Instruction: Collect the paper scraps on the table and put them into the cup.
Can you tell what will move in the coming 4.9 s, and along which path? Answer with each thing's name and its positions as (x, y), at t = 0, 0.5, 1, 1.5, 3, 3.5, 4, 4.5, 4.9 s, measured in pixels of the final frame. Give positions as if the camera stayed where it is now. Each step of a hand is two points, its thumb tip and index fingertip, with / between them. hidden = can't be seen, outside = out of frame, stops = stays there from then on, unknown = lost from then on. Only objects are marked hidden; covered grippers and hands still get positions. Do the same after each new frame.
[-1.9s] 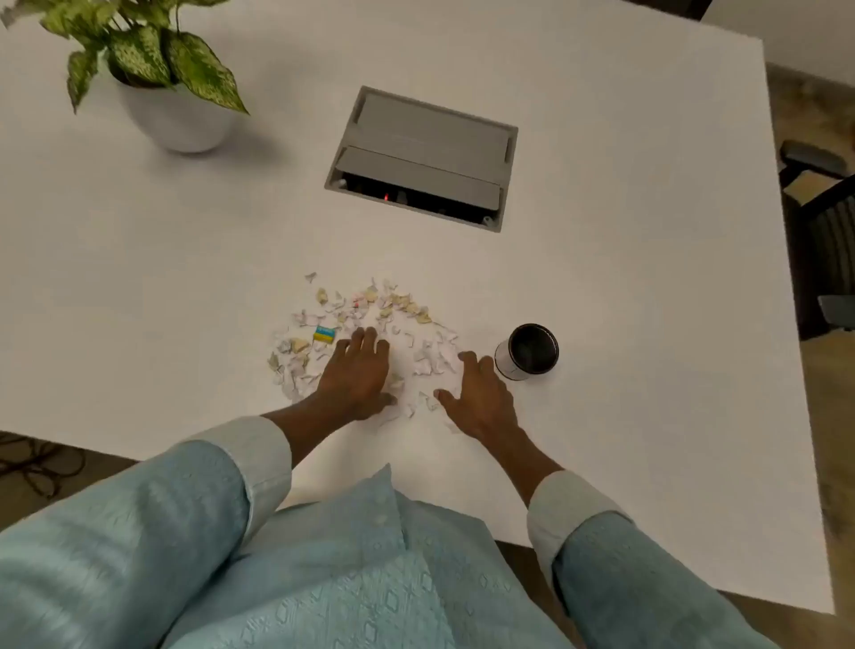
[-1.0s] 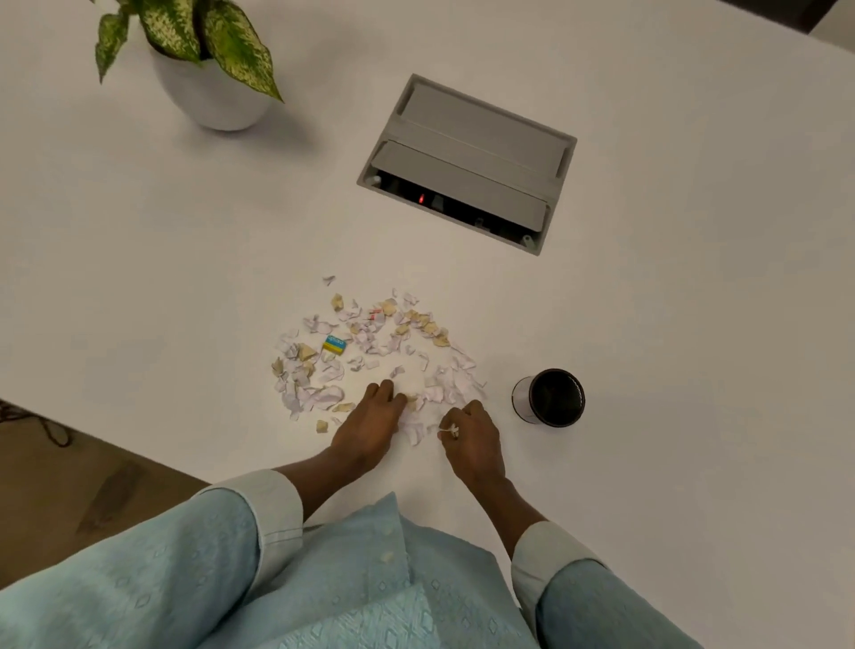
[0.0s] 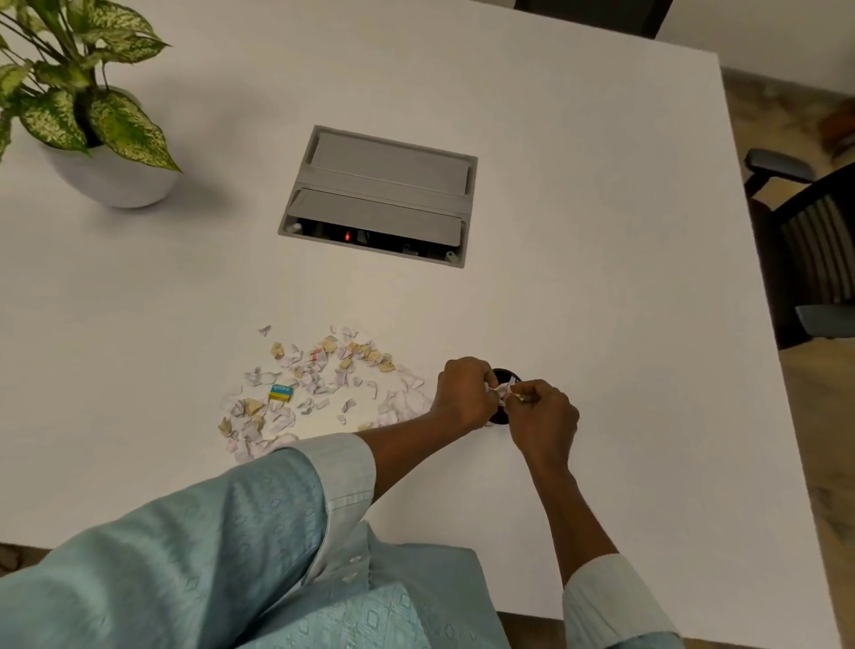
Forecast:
crumpled paper scraps: (502, 393) (491, 400) (330, 388) (394, 401) (504, 389) (304, 387) stops
left hand: (494, 392)/(491, 390) (452, 391)/(455, 395) (378, 459)/(359, 395) (383, 441)/(392, 401) (500, 397)/(497, 385) (413, 421)/(408, 406) (377, 463)/(394, 402) (370, 457)/(395, 397) (366, 459)/(396, 398)
right hand: (512, 397)/(516, 391) (507, 398)/(503, 397) (401, 456)/(427, 405) (403, 428)/(400, 399) (515, 396)/(518, 392) (505, 458)/(499, 450) (479, 465)/(478, 438) (449, 442)/(432, 410) (450, 452)/(440, 444)

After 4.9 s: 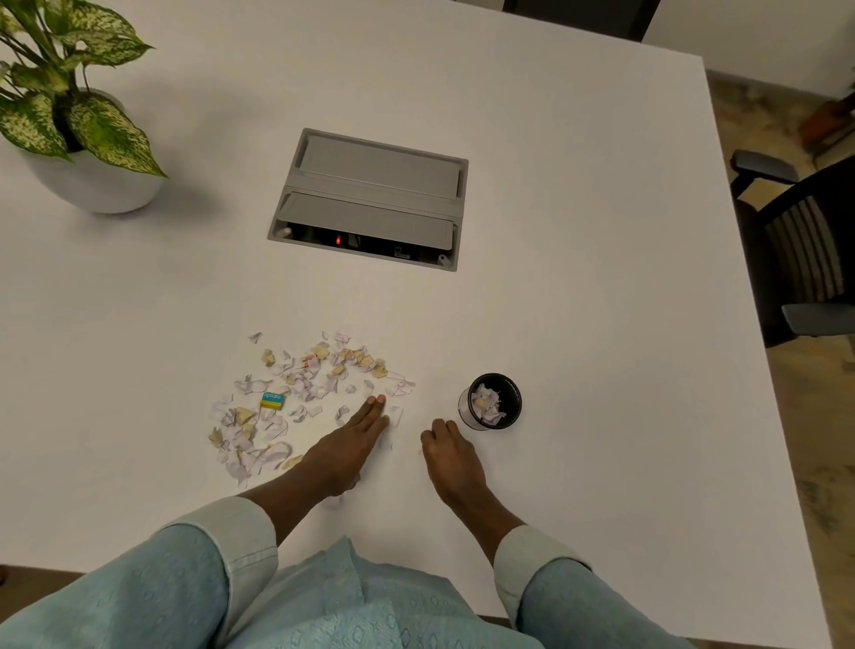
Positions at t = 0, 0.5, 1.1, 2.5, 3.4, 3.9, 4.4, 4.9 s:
crumpled paper scraps: (297, 395) (485, 400) (294, 399) (477, 398) (291, 396) (390, 383) (420, 411) (488, 399)
right hand: (445, 458)/(435, 450) (488, 413)/(484, 412) (402, 439)/(410, 416) (472, 412)/(477, 413) (413, 394)/(407, 381) (403, 391)/(391, 387) (426, 414)/(416, 409) (504, 407)/(494, 397)

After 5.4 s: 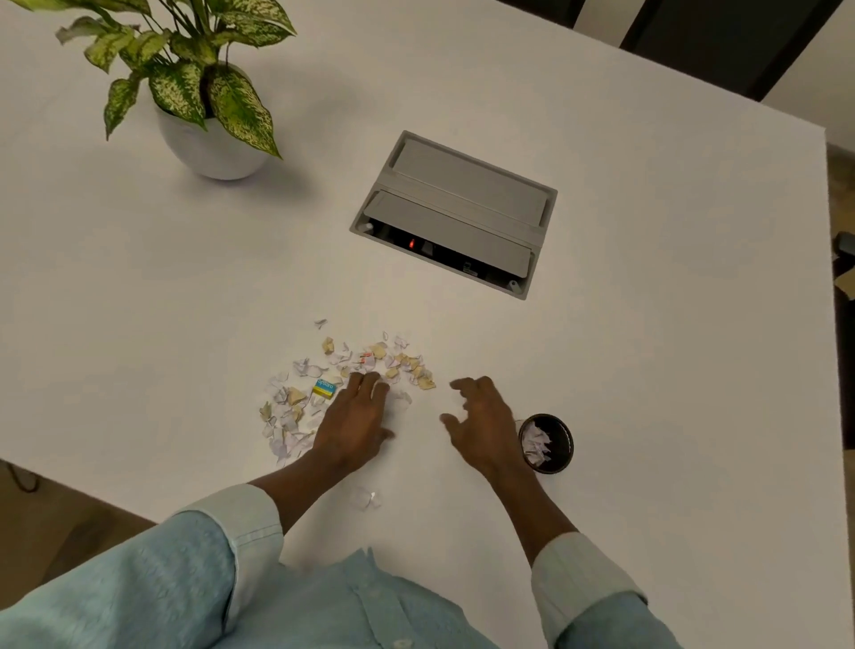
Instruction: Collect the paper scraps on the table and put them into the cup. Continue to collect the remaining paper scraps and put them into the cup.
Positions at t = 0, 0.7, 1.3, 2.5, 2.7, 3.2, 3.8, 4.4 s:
crumpled paper scraps: (341, 385) (396, 384) (435, 410) (331, 391) (331, 391) (387, 411) (393, 421) (516, 438)
left hand: (391, 438)/(383, 390) (390, 394)/(391, 395) (403, 406)/(407, 405) (421, 425)/(420, 402) (384, 443)/(380, 388) (373, 439)/(384, 378) (373, 413)/(381, 418) (495, 431)/(501, 433)
right hand: (445, 416)/(453, 388) (403, 397)/(407, 379) (445, 419)/(444, 415) (465, 432)/(464, 414) (432, 470)/(438, 442) (383, 444)/(415, 385) (395, 424)/(400, 424) (510, 440)/(517, 443)

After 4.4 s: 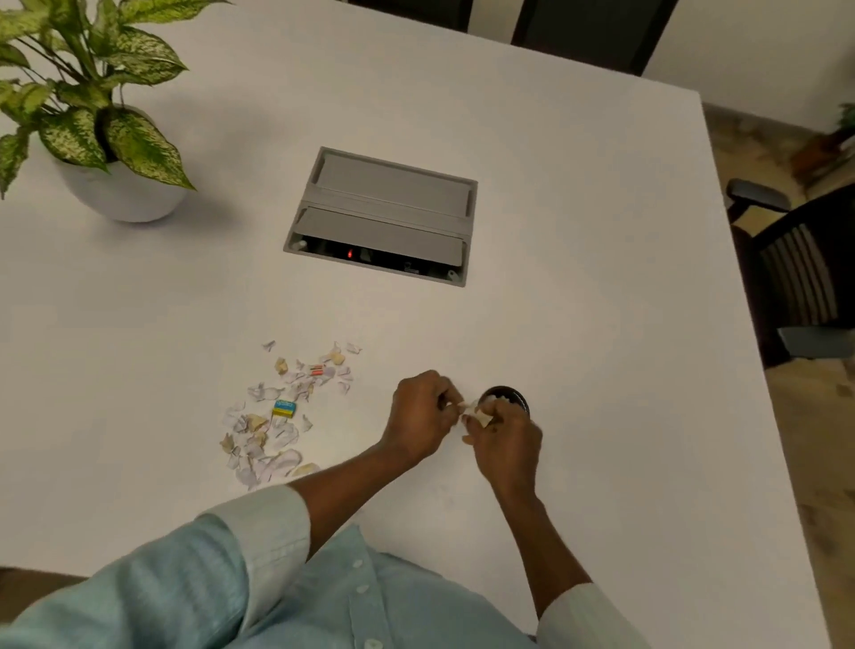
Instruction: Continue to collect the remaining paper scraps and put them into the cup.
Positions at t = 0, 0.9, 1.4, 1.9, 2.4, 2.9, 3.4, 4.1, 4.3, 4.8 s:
crumpled paper scraps: (470, 412) (286, 416) (286, 416) (286, 416) (504, 415) (281, 409) (294, 477) (292, 480) (303, 480) (419, 436)
left hand: (452, 410)/(457, 410) (399, 461)/(398, 412) (380, 502)/(397, 415) (379, 501)/(397, 413) (390, 485)/(390, 417) (302, 490)/(294, 460) (278, 519)/(280, 451) (268, 475)/(279, 471) (268, 472)/(279, 469) (393, 441)/(391, 429)
right hand: (468, 417)/(475, 418) (450, 482)/(452, 473) (440, 518)/(444, 492) (450, 480)/(446, 475) (508, 420)/(506, 410) (385, 501)/(390, 475) (311, 522)/(333, 465) (302, 486)/(304, 484) (316, 482)/(313, 481) (435, 439)/(444, 439)

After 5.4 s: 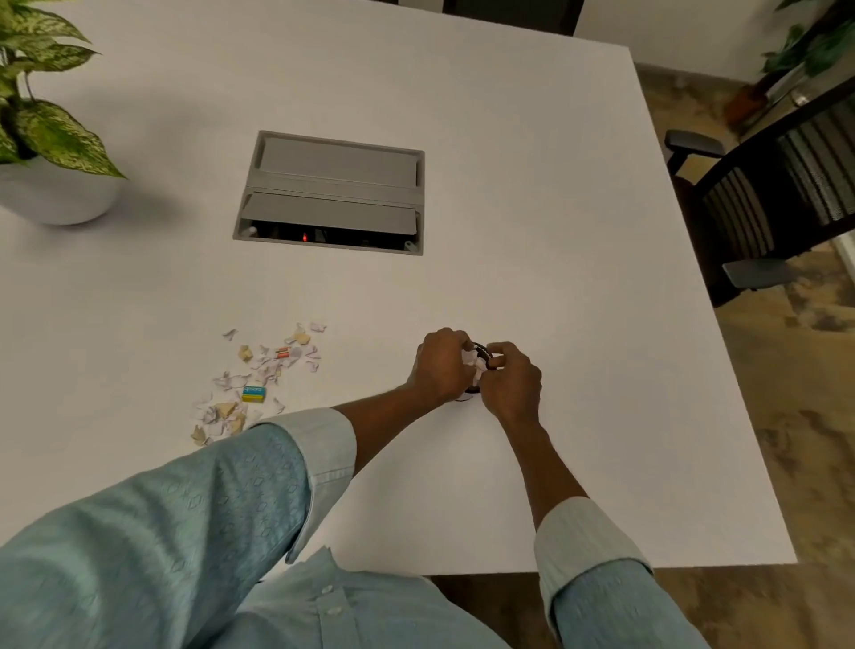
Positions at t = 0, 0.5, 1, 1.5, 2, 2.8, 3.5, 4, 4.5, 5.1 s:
crumpled paper scraps: (477, 365) (465, 368) (253, 387) (253, 387) (253, 387) (459, 366) (253, 388) (253, 388) (231, 418) (244, 434)
blue, green and yellow striped paper scrap: (254, 393) (254, 393) (254, 393) (254, 393) (254, 393) (254, 393) (254, 393) (254, 393) (245, 398) (259, 419)
left hand: (469, 366)/(465, 357) (418, 397)/(417, 388) (363, 493)/(374, 407) (357, 490)/(372, 405) (353, 480)/(372, 403) (353, 481)/(374, 403) (320, 473)/(317, 454) (226, 490)/(182, 449) (235, 468)/(195, 400) (204, 441)/(212, 439)
right hand: (486, 372)/(487, 353) (484, 385)/(477, 349) (446, 397)/(458, 360) (451, 384)/(443, 378) (432, 410)/(413, 391) (470, 360)/(463, 359) (369, 418)/(361, 409) (282, 455)/(277, 403) (248, 452)/(207, 401) (247, 426)/(244, 424)

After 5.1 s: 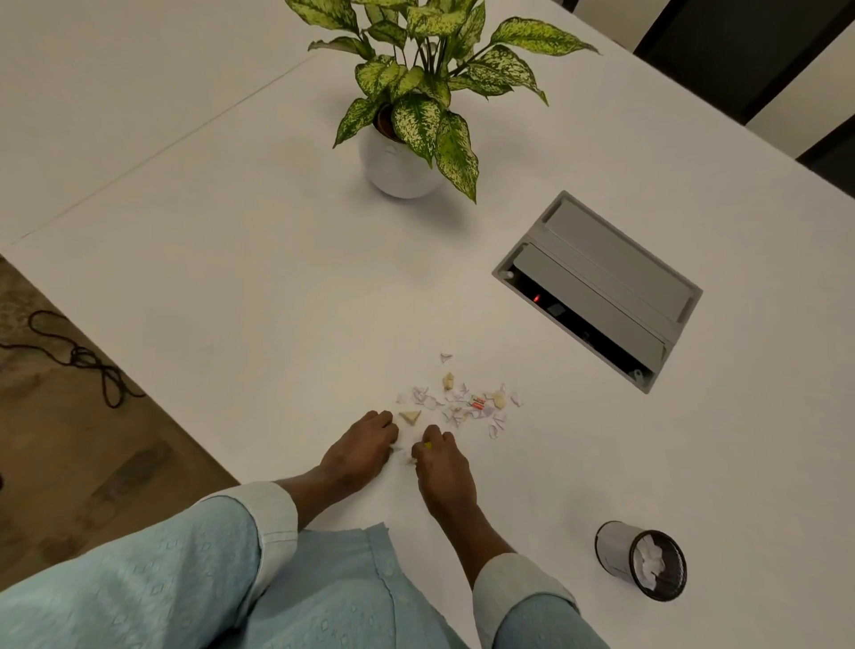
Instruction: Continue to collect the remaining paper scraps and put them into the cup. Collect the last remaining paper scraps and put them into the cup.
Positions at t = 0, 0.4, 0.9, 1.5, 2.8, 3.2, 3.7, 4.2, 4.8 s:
crumpled paper scraps: (407, 448) (453, 462) (596, 532) (666, 560) (456, 407) (456, 407) (456, 407) (427, 411) (435, 423)
blue, green and yellow striped paper scrap: (426, 446) (494, 482) (642, 567) hidden hidden (652, 566) stops
left hand: (386, 441)/(391, 442) (411, 454)/(414, 449) (574, 524)/(571, 518) (688, 569)/(677, 560) (478, 574)/(508, 520) (424, 540)/(440, 503) (403, 467)/(393, 441) (434, 465)/(413, 393) (409, 444)/(418, 443)
right hand: (424, 454)/(419, 447) (480, 477)/(481, 471) (631, 554)/(639, 554) (693, 588)/(698, 572) (671, 592)/(656, 581) (539, 522)/(545, 509) (454, 471)/(471, 418) (454, 432)/(431, 386) (463, 432)/(457, 438)

